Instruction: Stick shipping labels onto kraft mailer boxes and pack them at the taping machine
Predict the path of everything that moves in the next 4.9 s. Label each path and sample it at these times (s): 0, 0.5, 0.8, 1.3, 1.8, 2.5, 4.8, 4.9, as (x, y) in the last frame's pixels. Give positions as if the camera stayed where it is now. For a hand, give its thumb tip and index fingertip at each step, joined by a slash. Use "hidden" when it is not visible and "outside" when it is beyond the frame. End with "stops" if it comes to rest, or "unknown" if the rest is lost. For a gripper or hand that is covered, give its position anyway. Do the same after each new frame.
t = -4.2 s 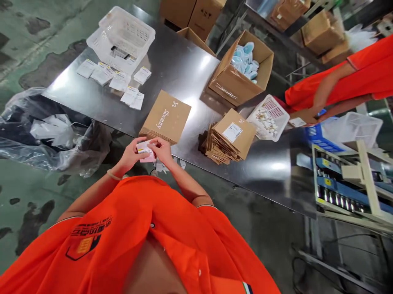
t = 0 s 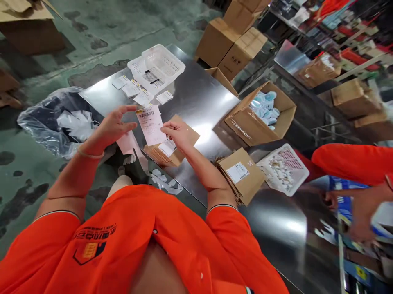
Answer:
stack of labelled kraft mailers: (241, 176) (241, 176) (241, 176) (241, 176) (241, 176) (241, 176) (229, 177) (230, 175)
folded strip of shipping labels: (151, 125) (142, 157) (135, 164) (132, 173) (151, 183) (230, 201) hidden (207, 195)
left hand: (138, 126)/(138, 110) (151, 147)/(151, 148) (148, 154)/(147, 156) (148, 160)/(148, 158) (164, 171)/(162, 172) (249, 191)/(246, 187) unknown
right hand: (158, 127)/(161, 130) (157, 146)/(157, 146) (152, 153)/(150, 155) (145, 162)/(150, 163) (163, 171)/(165, 172) (249, 188)/(247, 193) (238, 189)/(234, 191) unknown

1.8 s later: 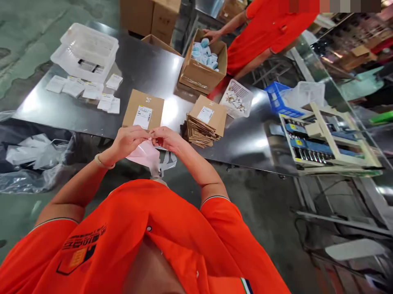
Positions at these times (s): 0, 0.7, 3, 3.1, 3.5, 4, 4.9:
stack of labelled kraft mailers: (205, 121) (205, 121) (204, 125) (204, 124) (213, 120) stops
folded strip of shipping labels: (144, 154) (211, 137) hidden (195, 148) (182, 153) (163, 146) (139, 143)
kraft mailer: (144, 112) (144, 112) (144, 112) (144, 112) (144, 112) (144, 112) (155, 112)
white shipping label: (142, 118) (142, 118) (142, 118) (142, 118) (142, 118) (142, 118) (156, 118)
left hand: (148, 137)/(148, 140) (219, 122)/(216, 122) unknown
right hand: (147, 138)/(150, 138) (219, 121)/(219, 125) (214, 131)/(212, 133) unknown

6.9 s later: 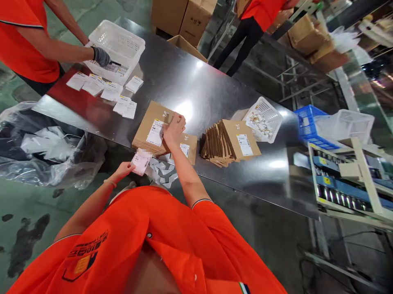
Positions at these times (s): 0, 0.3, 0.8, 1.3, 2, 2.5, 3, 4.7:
folded strip of shipping labels: (141, 162) (132, 153) (140, 159) (136, 164) (145, 166) (146, 158) (129, 166) (143, 161)
kraft mailer: (157, 125) (157, 125) (171, 137) (185, 150) (185, 150) (185, 150) (185, 150) hidden
white shipping label: (156, 132) (155, 132) (169, 144) (183, 154) (183, 154) (183, 154) (183, 154) hidden
white shipping label: hidden hidden hidden hidden (144, 153) (155, 135) (187, 157) (187, 157)
left hand: (141, 166)/(136, 169) (133, 147)/(131, 142) (145, 153)/(145, 149) (132, 151)/(126, 143) (150, 158)/(145, 148) (150, 167)/(147, 162) (129, 160)/(128, 166) (147, 160)/(146, 152)
right hand: (163, 124)/(168, 117) (155, 128)/(161, 120) unknown

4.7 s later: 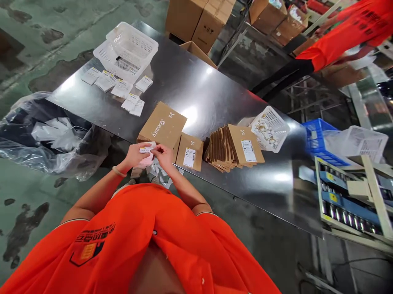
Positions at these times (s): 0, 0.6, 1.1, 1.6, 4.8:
folded strip of shipping labels: (146, 156) (147, 155) (134, 152) (149, 154) (141, 157)
kraft mailer: (163, 126) (163, 126) (163, 126) (184, 132) hidden
white shipping label: (147, 148) (159, 133) (162, 129) (183, 138) hidden
left hand: (150, 155)/(150, 147) (150, 159)/(149, 156) (135, 148)/(134, 151) (152, 149)/(152, 143) unknown
right hand: (150, 150)/(153, 152) (171, 125)/(169, 127) (151, 127)/(159, 117) (197, 144)/(194, 142) (143, 159)/(145, 156)

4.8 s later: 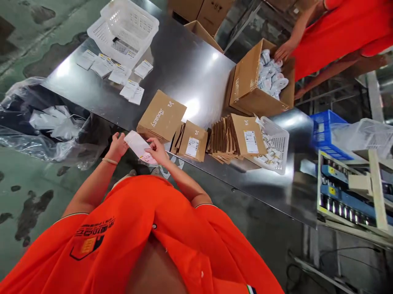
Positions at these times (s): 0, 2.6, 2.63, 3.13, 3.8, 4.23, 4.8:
folded strip of shipping labels: (140, 147) (145, 151) (146, 152) (146, 145) (144, 143) (131, 143) hidden
white shipping label: hidden hidden hidden (145, 136) (156, 124) (160, 120) hidden
right hand: (142, 149)/(144, 146) (146, 144)/(147, 142) (147, 142)/(147, 140) (146, 137)/(150, 137) (169, 116)/(168, 118) (151, 118)/(159, 109) unknown

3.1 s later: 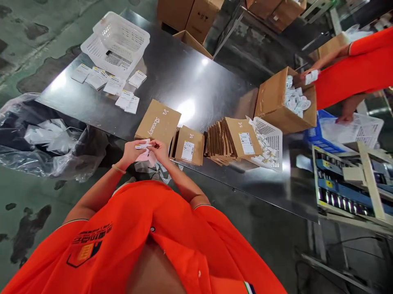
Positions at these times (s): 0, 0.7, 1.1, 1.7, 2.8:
folded strip of shipping labels: (144, 154) (142, 151) (130, 152) hidden (150, 159)
kraft mailer: (158, 123) (158, 123) (158, 123) hidden (193, 144)
white shipping label: (144, 145) (154, 131) (157, 127) hidden (192, 149)
left hand: (148, 151)/(146, 144) (146, 157)/(145, 155) (132, 149)/(131, 149) unknown
right hand: (145, 145)/(148, 145) (166, 123)/(165, 125) (148, 126)/(155, 116) unknown

